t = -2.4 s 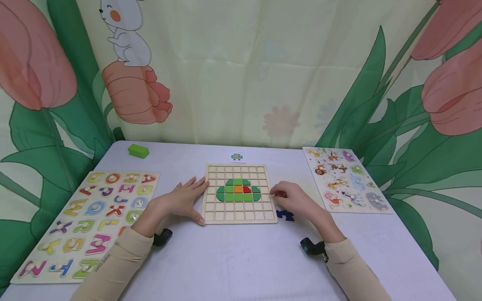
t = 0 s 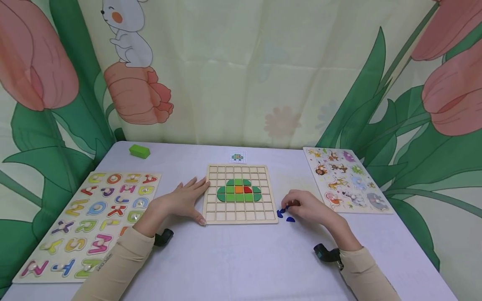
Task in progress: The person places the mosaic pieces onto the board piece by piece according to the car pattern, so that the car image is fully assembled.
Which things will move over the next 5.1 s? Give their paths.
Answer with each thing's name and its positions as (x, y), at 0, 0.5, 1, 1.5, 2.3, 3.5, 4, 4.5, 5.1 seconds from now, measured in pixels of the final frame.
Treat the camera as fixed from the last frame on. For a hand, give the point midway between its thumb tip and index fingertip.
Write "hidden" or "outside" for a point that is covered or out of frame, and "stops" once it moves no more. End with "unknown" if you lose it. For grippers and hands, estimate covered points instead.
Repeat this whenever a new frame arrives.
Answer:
blue half-circle mosaic piece: (287, 207) (277, 207) (268, 204) (257, 205) (249, 208) stops
right hand: (288, 210) (281, 207) (270, 204) (259, 205) (252, 209) (251, 210) (254, 208) (269, 207) (288, 212)

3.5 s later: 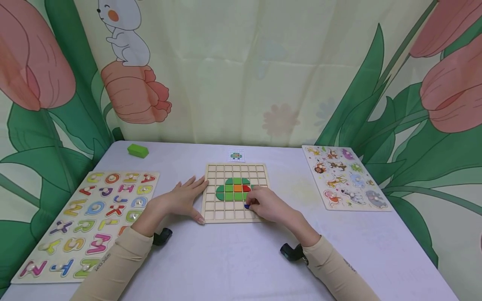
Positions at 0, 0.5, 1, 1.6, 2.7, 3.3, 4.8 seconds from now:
blue half-circle mosaic piece: (289, 218) (289, 218) (289, 218) (289, 218) hidden hidden (253, 202)
right hand: (250, 209) (253, 207) (268, 205) (287, 210) (289, 215) (285, 212) (256, 205)

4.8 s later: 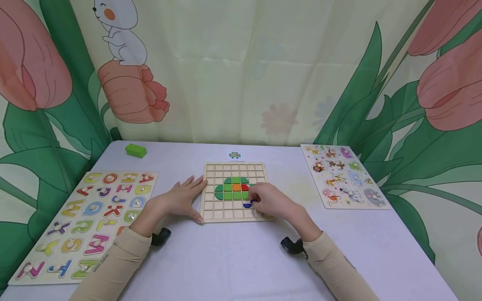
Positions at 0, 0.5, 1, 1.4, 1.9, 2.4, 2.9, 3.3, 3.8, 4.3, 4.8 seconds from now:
right hand: (255, 204) (248, 202) (247, 202) (248, 204) (249, 204) (256, 198) (268, 197) (278, 204) stops

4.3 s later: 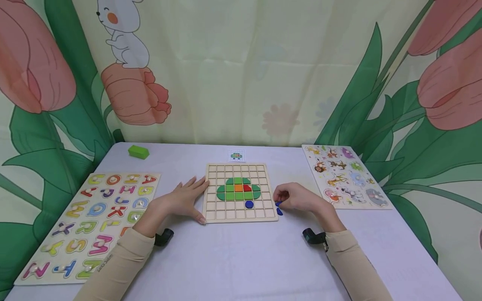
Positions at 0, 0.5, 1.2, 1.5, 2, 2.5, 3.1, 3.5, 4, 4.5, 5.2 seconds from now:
blue half-circle mosaic piece: (278, 203) (277, 202) (271, 193) (264, 195) (249, 198) (239, 201) (230, 205) stops
right hand: (280, 206) (280, 204) (273, 194) (267, 195) (253, 198) (242, 202) (232, 205) (231, 207) (232, 208) (232, 208) (240, 205)

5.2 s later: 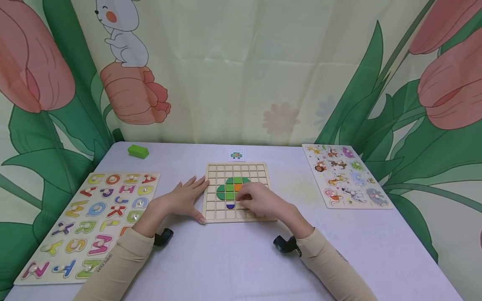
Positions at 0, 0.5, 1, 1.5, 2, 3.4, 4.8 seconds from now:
blue half-circle mosaic piece: (279, 212) (279, 212) (279, 212) (281, 215) (282, 217) (280, 218) (246, 198)
right hand: (240, 204) (253, 202) (269, 206) (281, 212) (284, 216) (286, 219) (250, 198)

